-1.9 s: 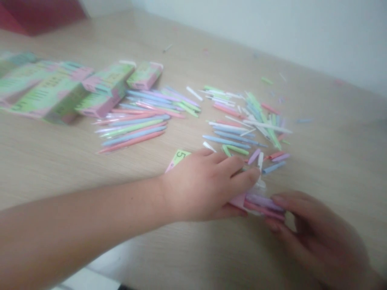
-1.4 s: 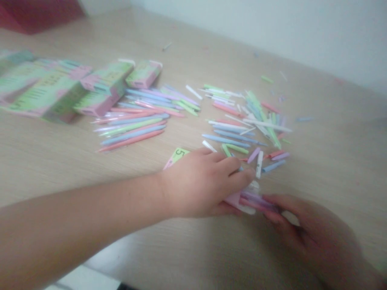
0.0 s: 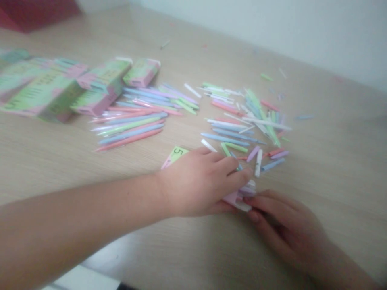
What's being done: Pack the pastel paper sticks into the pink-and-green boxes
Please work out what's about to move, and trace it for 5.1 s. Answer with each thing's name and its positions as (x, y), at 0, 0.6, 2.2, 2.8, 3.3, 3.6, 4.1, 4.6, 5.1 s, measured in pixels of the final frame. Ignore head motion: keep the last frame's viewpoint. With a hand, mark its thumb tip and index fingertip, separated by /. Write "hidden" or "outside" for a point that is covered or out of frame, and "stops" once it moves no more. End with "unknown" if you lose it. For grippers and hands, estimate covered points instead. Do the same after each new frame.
pink-and-green box: (207, 179) (207, 179) (208, 181) (225, 198) (221, 194) (221, 192) (228, 201) (233, 189) (227, 191)
left hand: (231, 204)/(249, 173) (228, 205)/(249, 175) (230, 205)/(252, 179) (244, 246)/(280, 200) (242, 238)/(277, 198) (245, 242)/(273, 193) (243, 241)/(274, 206) (240, 197)/(259, 178) (242, 207)/(259, 191)
right hand: (252, 213)/(242, 205) (258, 213)/(246, 198) (247, 219)/(238, 202) (256, 248)/(238, 236) (255, 237)/(232, 224) (258, 237)/(246, 211) (275, 236)/(258, 236) (255, 239)/(272, 225) (252, 226)/(239, 215)

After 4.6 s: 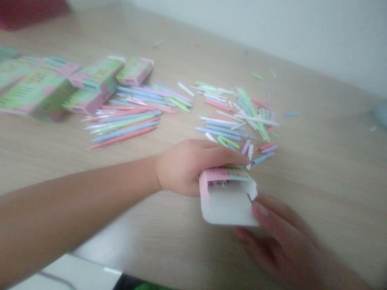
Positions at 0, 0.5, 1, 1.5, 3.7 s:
pink-and-green box: (224, 179) (219, 183) (212, 171) (195, 166) outside
pink-and-green box: (6, 53) (6, 53) (6, 53) (6, 53) (41, 73)
left hand: (229, 185)/(246, 167) (232, 195)/(247, 181) (226, 182)/(233, 171) (219, 193)/(215, 165) (61, 70)/(36, 61)
right hand: (245, 225)/(255, 206) (242, 213)/(229, 203) (231, 211)/(224, 189) (236, 208)/(242, 174) (232, 191)/(238, 162)

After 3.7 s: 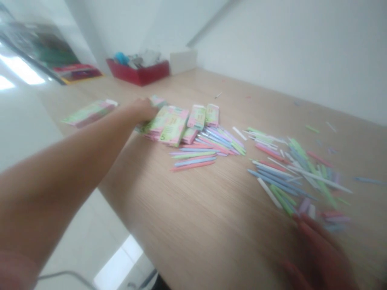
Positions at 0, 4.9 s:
pink-and-green box: (150, 111) (251, 213)
bunch of green, blue and pink sticks: (193, 159) (209, 144)
left hand: (161, 111)/(150, 105) (260, 230)/(270, 210)
right hand: (287, 258)/(301, 225) (218, 148)/(212, 142)

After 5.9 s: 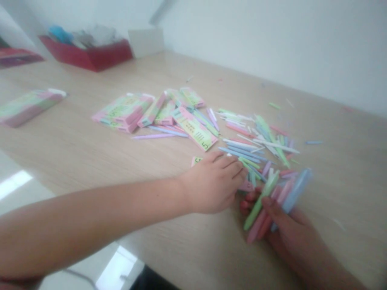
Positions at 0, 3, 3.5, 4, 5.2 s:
pink-and-green box: (221, 173) (222, 162) stops
bunch of green, blue and pink sticks: (276, 205) (257, 199) (257, 198) (261, 199) (268, 210)
right hand: (264, 190)/(254, 193) (256, 203)/(252, 187) (255, 203)/(252, 187) (257, 204)/(255, 186) (261, 217)/(258, 216)

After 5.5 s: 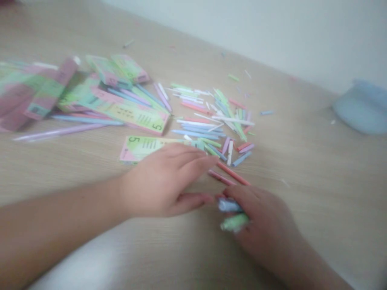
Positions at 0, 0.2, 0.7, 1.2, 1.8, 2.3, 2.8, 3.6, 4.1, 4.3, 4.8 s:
pink-and-green box: (161, 150) (161, 150) (161, 161) (146, 163) (142, 167) (145, 167) (172, 179) stops
bunch of green, blue and pink sticks: (233, 201) (237, 196) (227, 188) (257, 188) (275, 185) (274, 186) (257, 188) (252, 187) (252, 190) stops
pink-and-green box: (130, 111) (130, 111) (130, 111) (130, 111) (130, 111) (130, 111) (145, 108) (197, 134) (198, 134) (198, 134) (208, 137)
pink-and-green box: (80, 93) (80, 93) (80, 93) (80, 93) (80, 93) (80, 93) (80, 93) (42, 94) outside stops
left hand: (209, 193)/(216, 165) (197, 168)/(198, 145) (201, 177)/(195, 157) (198, 183)/(187, 163) (189, 177)/(190, 149) (193, 176)/(194, 154) (162, 120)/(154, 113) (160, 130)/(164, 113) (131, 138)/(145, 128) (140, 131)/(149, 124) (165, 134)/(172, 130)
right hand: (232, 207)/(220, 202) (240, 200)/(220, 186) (236, 195)/(216, 174) (240, 184)/(236, 182) (255, 171)/(252, 175) (239, 172)/(237, 188) (227, 180)/(228, 190) (226, 183)/(223, 190) unknown

